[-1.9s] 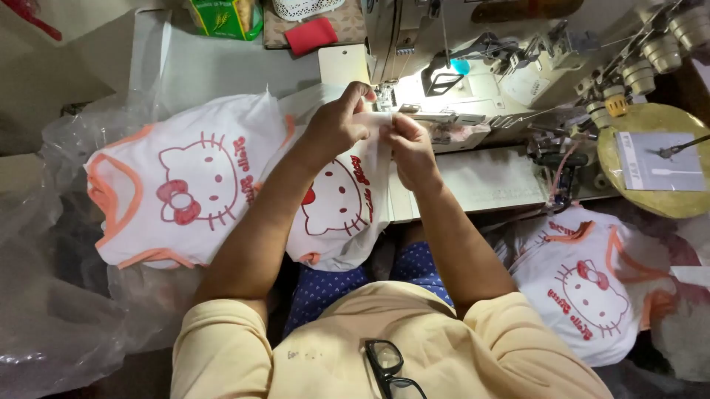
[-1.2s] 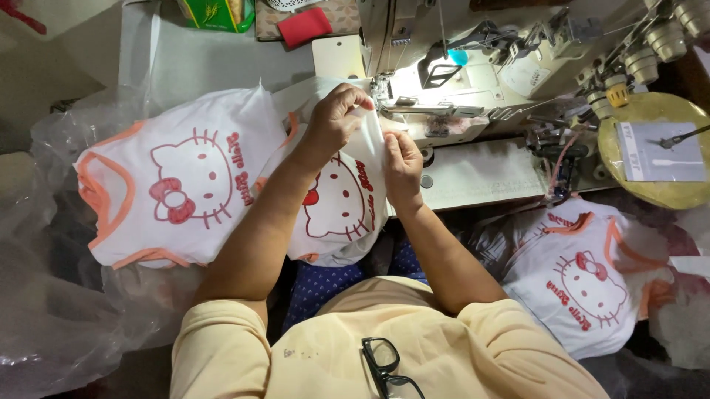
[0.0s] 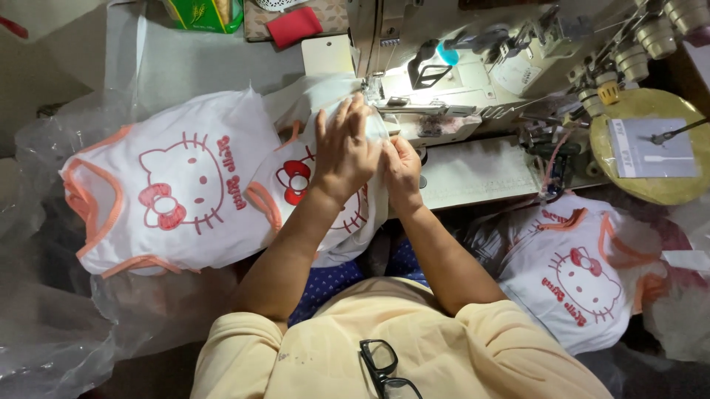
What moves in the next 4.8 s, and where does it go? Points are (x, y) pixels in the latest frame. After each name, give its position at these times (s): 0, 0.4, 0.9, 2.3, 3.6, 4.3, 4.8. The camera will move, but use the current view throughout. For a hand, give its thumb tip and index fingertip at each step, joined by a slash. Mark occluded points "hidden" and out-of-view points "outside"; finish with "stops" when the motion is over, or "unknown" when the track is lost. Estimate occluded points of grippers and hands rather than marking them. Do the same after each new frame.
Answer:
white Hello Kitty shirt with orange trim: (325, 188) (330, 177) (328, 181) (330, 141) (324, 111) (301, 101) (283, 101)
left hand: (379, 138)/(370, 116) (308, 206)/(312, 184) (298, 205)/(305, 189) (311, 198)/(324, 193) (329, 124)/(310, 93) (368, 133)/(372, 112) (235, 149)/(240, 105)
right hand: (388, 141)/(381, 149) (386, 153)/(382, 143) (382, 157)/(375, 172) (382, 144)/(377, 154) (377, 141)/(382, 157) (379, 138)/(387, 161) (366, 170)/(363, 174)

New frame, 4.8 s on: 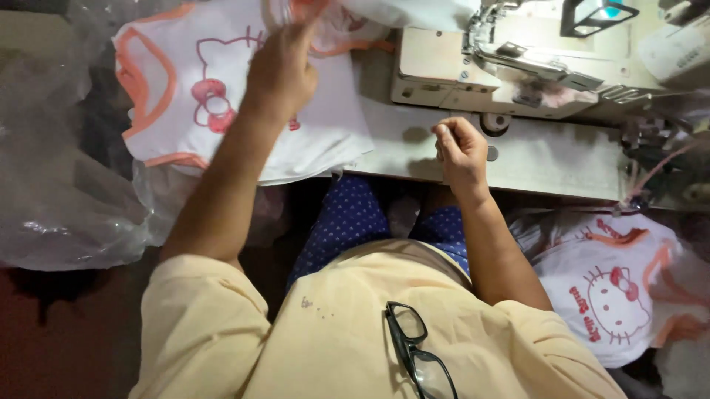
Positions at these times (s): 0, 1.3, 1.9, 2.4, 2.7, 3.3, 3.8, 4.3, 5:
white Hello Kitty shirt with orange trim: (372, 17) outside stops
white Hello Kitty shirt with orange trim: (231, 89) (323, 221) (390, 141) (398, 140) (392, 149) (384, 124) (387, 127) (402, 94) (405, 78)
left hand: (301, 64)/(321, 10) (226, 249)/(237, 228) (450, 72)/(471, 36) (451, 48)/(468, 56) (455, 73)/(456, 76) (464, 94)/(473, 54) (433, 113)/(445, 86) (372, 132)/(373, 114) (358, 94)/(365, 79)
right hand: (440, 124)/(435, 128) (440, 226)/(446, 219) (458, 82)/(476, 48) (474, 89)/(451, 100) (456, 109)/(444, 122) (455, 123)/(446, 133) (462, 102)/(452, 113) (462, 100)/(449, 111) (461, 94)/(450, 107)

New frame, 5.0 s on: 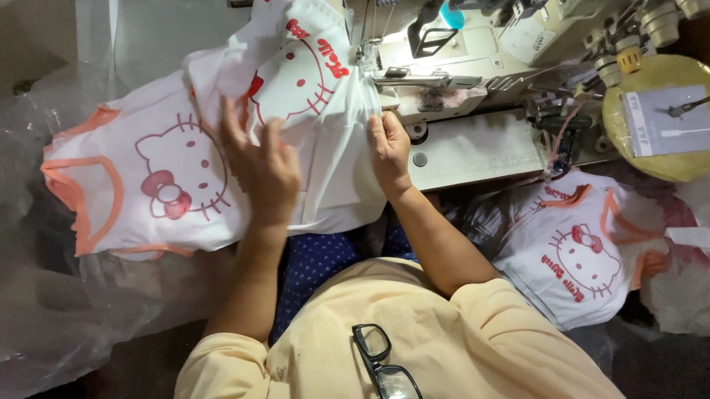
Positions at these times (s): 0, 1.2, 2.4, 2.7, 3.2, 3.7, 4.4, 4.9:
white Hello Kitty shirt with orange trim: (316, 116) (326, 104) (282, 51) stops
white Hello Kitty shirt with orange trim: (177, 168) (177, 168) (177, 168) (182, 170) (190, 172) (305, 187) (333, 177) (325, 167)
left hand: (276, 142)/(278, 127) (296, 125)/(315, 111) (250, 151)/(255, 141) (268, 214)/(268, 212) (217, 215)/(201, 191) (243, 125)/(245, 118) (348, 89)/(371, 87) (378, 123)/(371, 83)
right hand: (377, 115)/(370, 128) (375, 118)/(372, 131) (365, 139)/(360, 146) (310, 165)/(303, 161) (255, 185)/(246, 181) (374, 109)/(371, 103) (382, 113)/(370, 126) (378, 128)/(371, 136)

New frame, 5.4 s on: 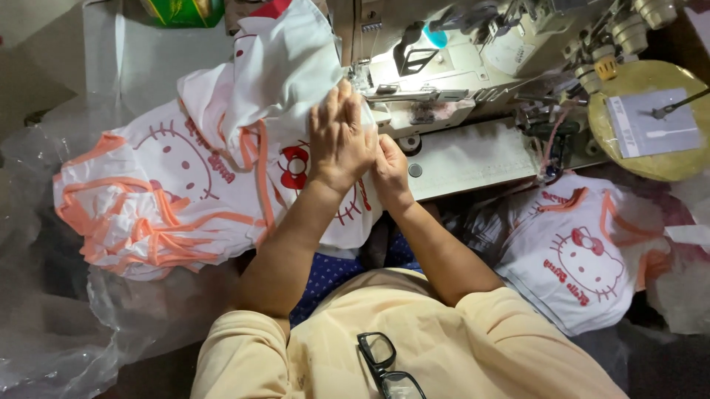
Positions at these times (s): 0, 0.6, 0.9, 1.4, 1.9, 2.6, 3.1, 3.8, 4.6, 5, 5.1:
white Hello Kitty shirt with orange trim: (322, 177) (315, 146) (319, 129) (315, 125) (314, 121) (314, 109) (298, 94) (255, 109) (264, 81) stops
white Hello Kitty shirt with orange trim: (175, 166) (175, 166) (175, 166) (175, 166) (175, 166) (175, 166) (175, 166) (175, 166) (207, 181) (236, 188) (233, 173)
left hand: (375, 126)/(357, 93) (260, 160)/(274, 148) (254, 121)/(268, 112) (325, 216)/(334, 206) (321, 189)/(336, 168) (305, 138)/(313, 118) (358, 131)/(366, 108) (240, 158)/(241, 142) (155, 217)/(161, 193) (259, 229)/(231, 205) (185, 212)/(188, 201)
right hand: (377, 139)/(369, 150) (372, 136)/(367, 149) (372, 138)/(367, 150) (374, 132)/(371, 147) (373, 135)/(373, 146) (369, 134)/(367, 147) (367, 132)/(369, 149) (347, 165)/(343, 168) (251, 157)/(238, 151) (277, 171)/(273, 181) (290, 138)/(286, 148)

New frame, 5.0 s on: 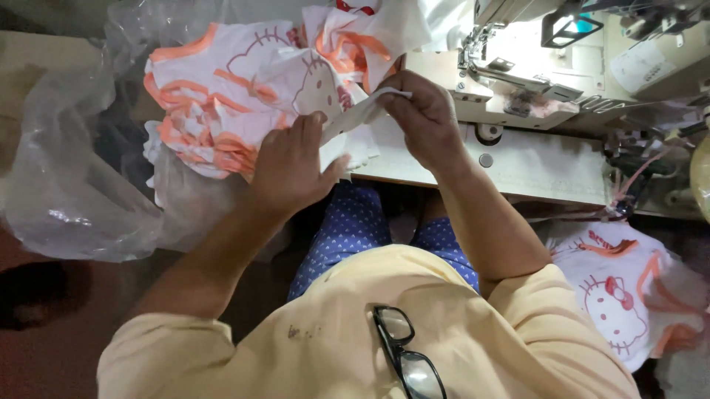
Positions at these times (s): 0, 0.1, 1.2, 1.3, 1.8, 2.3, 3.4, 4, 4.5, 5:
white Hello Kitty shirt with orange trim: (327, 105) (328, 89) (389, 138) (391, 138) (386, 135) (389, 124) (412, 97) (423, 109) (421, 108) (427, 96)
left hand: (334, 153)/(316, 120) (269, 114)/(273, 106) (449, 75)/(464, 63) (441, 78)/(459, 75) (455, 71)/(460, 73) (468, 93)/(472, 50) (383, 136)/(387, 114) (371, 153)/(398, 133) (371, 154)/(400, 136) (379, 105)/(412, 81)
right hand: (388, 93)/(380, 102) (420, 61)/(409, 71) (462, 103)/(473, 91) (465, 101)/(468, 98) (454, 107)/(450, 118) (466, 99)/(452, 113) (459, 112)/(449, 119) (461, 133)/(476, 113) (458, 125)/(451, 130) (462, 107)/(455, 116)

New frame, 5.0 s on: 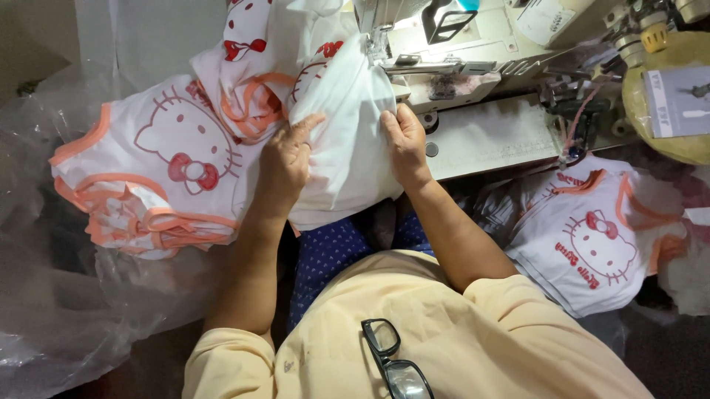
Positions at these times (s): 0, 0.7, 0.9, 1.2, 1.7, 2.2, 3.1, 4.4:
white Hello Kitty shirt with orange trim: (344, 122) (328, 82) (322, 71) (314, 67) (286, 48) stops
white Hello Kitty shirt with orange trim: (183, 142) (183, 142) (183, 142) (183, 142) (183, 142) (186, 150) (350, 339) (330, 171)
left hand: (299, 148)/(323, 115) (257, 57)/(281, 27) (320, 85)/(305, 32) (378, 114)/(384, 87) (336, 157)/(344, 153) (273, 171)/(268, 152) outside (334, 101)/(367, 94)
right hand: (388, 112)/(385, 123) (381, 109)/(386, 126) (382, 110)/(388, 128) (383, 102)/(389, 126) (403, 153)/(404, 167) (400, 283)/(411, 288) (591, 243)/(596, 243) (381, 117)/(388, 108)

